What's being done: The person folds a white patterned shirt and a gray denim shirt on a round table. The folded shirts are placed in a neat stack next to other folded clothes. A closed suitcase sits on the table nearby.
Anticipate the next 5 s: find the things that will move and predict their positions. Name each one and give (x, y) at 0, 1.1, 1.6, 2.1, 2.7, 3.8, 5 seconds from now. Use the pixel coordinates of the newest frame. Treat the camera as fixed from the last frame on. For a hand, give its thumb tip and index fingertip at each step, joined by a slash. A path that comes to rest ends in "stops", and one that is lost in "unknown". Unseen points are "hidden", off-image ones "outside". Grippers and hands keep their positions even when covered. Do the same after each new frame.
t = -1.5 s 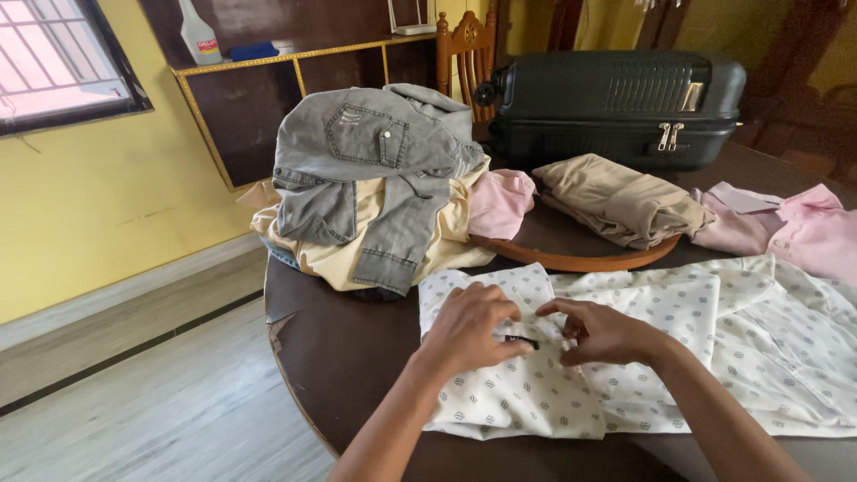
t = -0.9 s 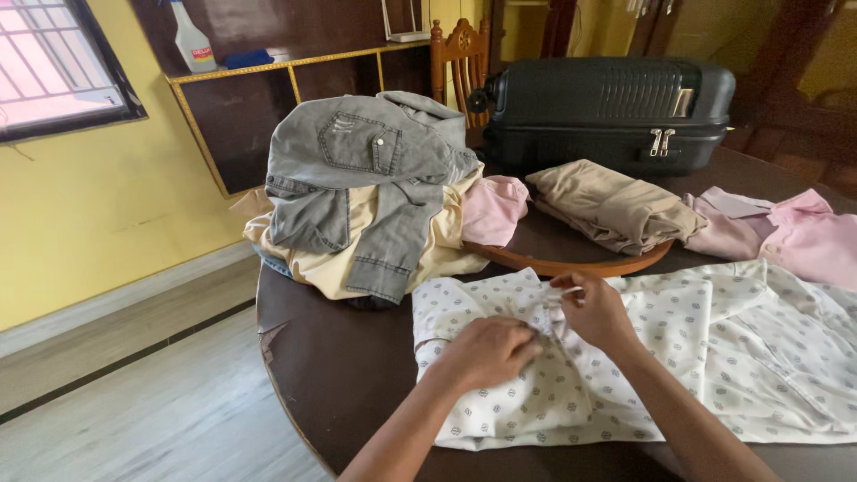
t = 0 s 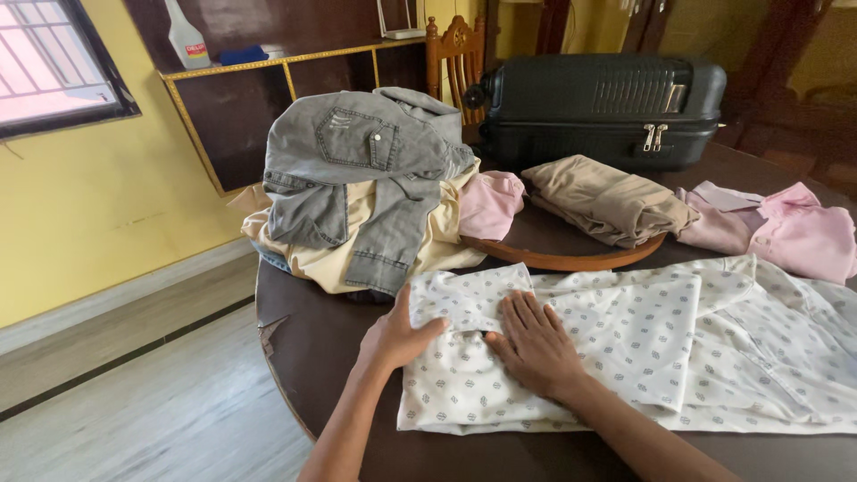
white patterned shirt: (623, 351) (687, 364) (716, 368) (698, 370) (696, 374) (683, 378) (619, 340)
left hand: (443, 320)/(402, 282) (630, 266)/(628, 258) (634, 308)/(627, 293) (665, 317)/(636, 294) (691, 351)/(673, 309) (566, 301)/(539, 280) (516, 236)/(526, 221)
right hand: (490, 338)/(509, 299) (562, 322)/(532, 309) (649, 325)/(629, 307) (644, 330)/(610, 310) (690, 330)/(691, 309) (635, 320)/(647, 292) (617, 296)/(576, 296)

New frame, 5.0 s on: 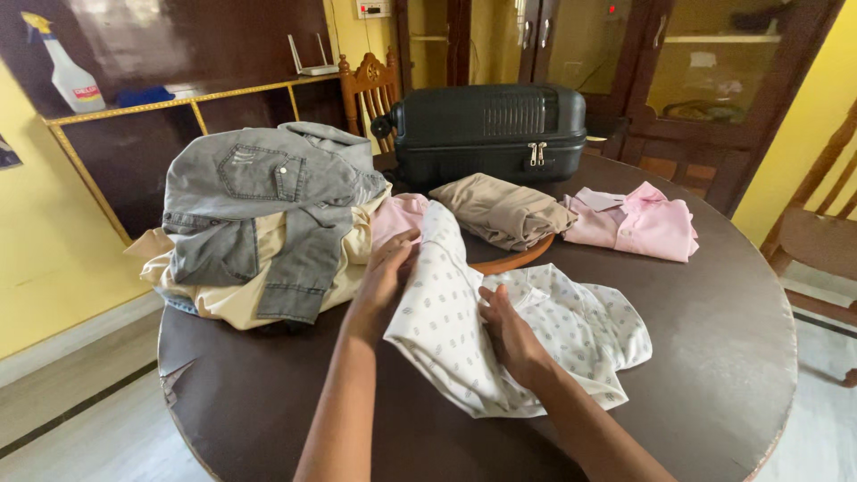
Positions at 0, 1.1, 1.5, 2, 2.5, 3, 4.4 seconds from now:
white patterned shirt: (509, 328) (528, 317) (541, 317) (555, 331) (556, 336) (554, 335) (518, 354)
left hand: (409, 247)/(420, 233) (516, 264)/(501, 249) (511, 290)/(502, 270) (534, 309)/(516, 283) (547, 328)/(517, 291) (478, 297)/(467, 274) (462, 299)/(445, 290)
right hand: (502, 290)/(476, 295) (514, 297)/(473, 301) (540, 285)/(506, 289) (580, 280)/(572, 282) (571, 313)/(602, 307) (574, 299)/(580, 291) (562, 321)/(585, 304)

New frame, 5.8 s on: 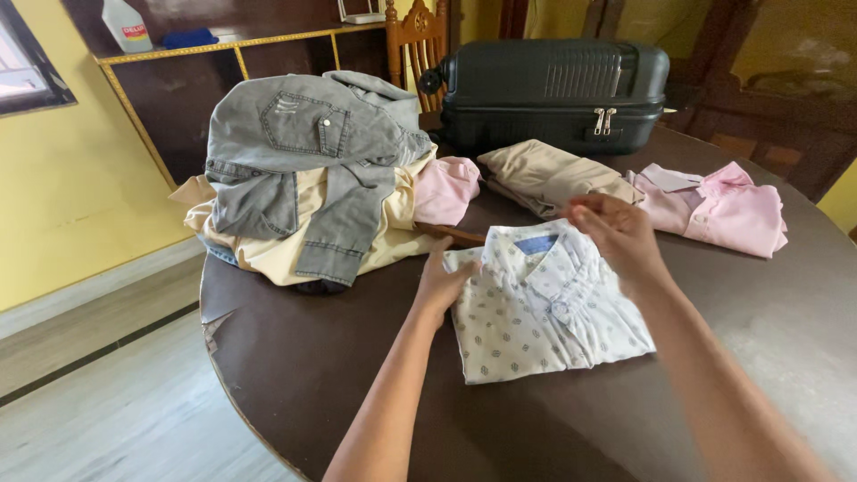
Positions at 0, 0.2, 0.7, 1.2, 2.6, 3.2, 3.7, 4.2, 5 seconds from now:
white patterned shirt: (549, 305) (557, 312) (542, 353) (594, 343) (687, 204) (697, 195) (690, 187) stops
left hand: (477, 266)/(450, 244) (476, 267)/(474, 252) (481, 306)/(455, 277) (524, 311)/(518, 259) (650, 185)/(641, 177) (655, 186)/(646, 172) (578, 190)/(571, 178) (422, 217)/(412, 195) (365, 225)/(365, 222)
right hand: (575, 214)/(569, 206) (587, 264)/(608, 255) (602, 324)/(606, 304) (655, 297)/(642, 296) (733, 203)/(746, 203) (731, 190)/(755, 174) (596, 173)/(600, 169) (445, 197)/(450, 197) (373, 195)/(381, 172)

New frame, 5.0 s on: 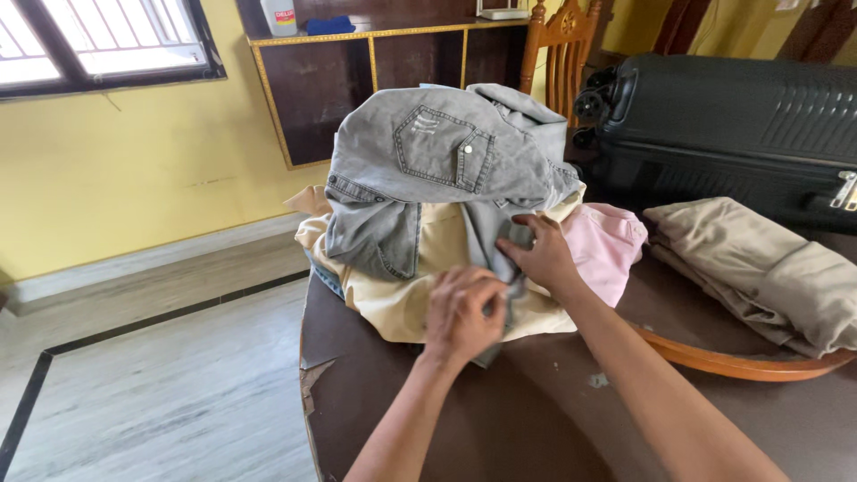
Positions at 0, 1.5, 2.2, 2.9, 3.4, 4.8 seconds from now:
gray denim shirt: (442, 181) (566, 261) (506, 354) (492, 351) (560, 421) (657, 471)
left hand: (501, 294)/(502, 290) (494, 308)/(482, 291) (405, 342)/(394, 332) (390, 357)/(382, 347) (384, 394)/(377, 385) (566, 368)/(558, 322)
right hand: (505, 244)/(517, 217) outside (666, 401)/(673, 327) (778, 302)/(783, 299) (817, 424)/(782, 417) (698, 412)/(688, 390)

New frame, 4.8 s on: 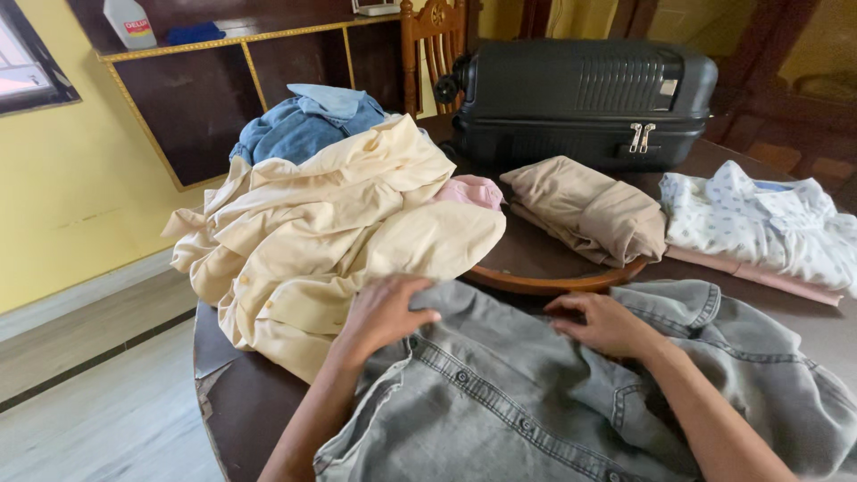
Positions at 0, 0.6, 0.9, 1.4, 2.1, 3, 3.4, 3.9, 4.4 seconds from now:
gray denim shirt: (562, 395) (546, 387) (565, 404) (555, 392) (547, 344) (554, 295) (528, 291) (538, 205) (496, 160)
left hand: (439, 313)/(430, 277) (352, 295)/(383, 292) (413, 305)/(401, 287) (452, 281)/(455, 270) (531, 266)/(521, 215) (427, 200)/(417, 202) (360, 210)/(345, 204) (261, 84)/(249, 45) (327, 39)/outside
right hand: (555, 328)/(551, 314) (603, 337)/(604, 331) (608, 318)/(603, 339) (610, 326)/(612, 300) (618, 208)/(611, 186) (734, 159)/(732, 159) (738, 171)/(729, 169) outside outside

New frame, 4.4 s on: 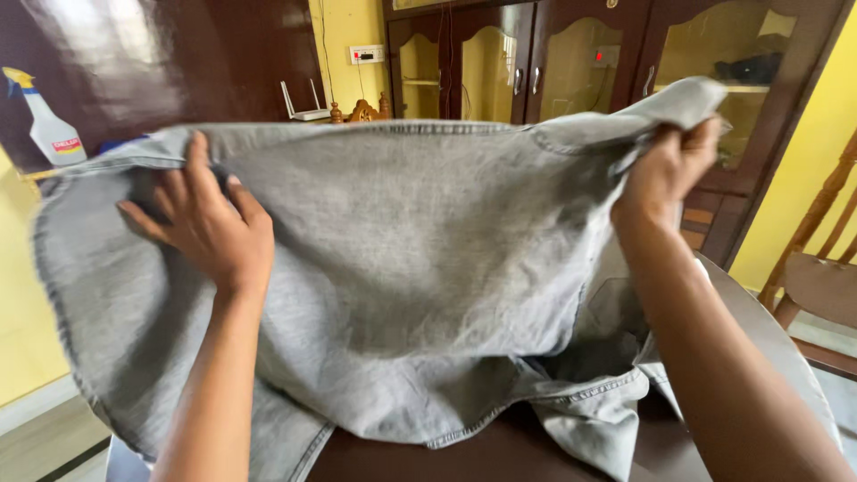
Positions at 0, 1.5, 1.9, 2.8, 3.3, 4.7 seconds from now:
gray denim shirt: (388, 268) (408, 328) (405, 327) (403, 334) (407, 349) (422, 362)
left hand: (232, 185)/(198, 144) (315, 260)/(305, 248) (311, 253)/(304, 243) (529, 321)/(522, 312) (655, 437)/(653, 434) (386, 390)/(383, 380)
right hand: (670, 118)/(674, 111) (547, 241)/(551, 225) (546, 251)/(547, 237) (536, 302)/(541, 287) (595, 359)/(596, 354) (526, 391)/(532, 387)

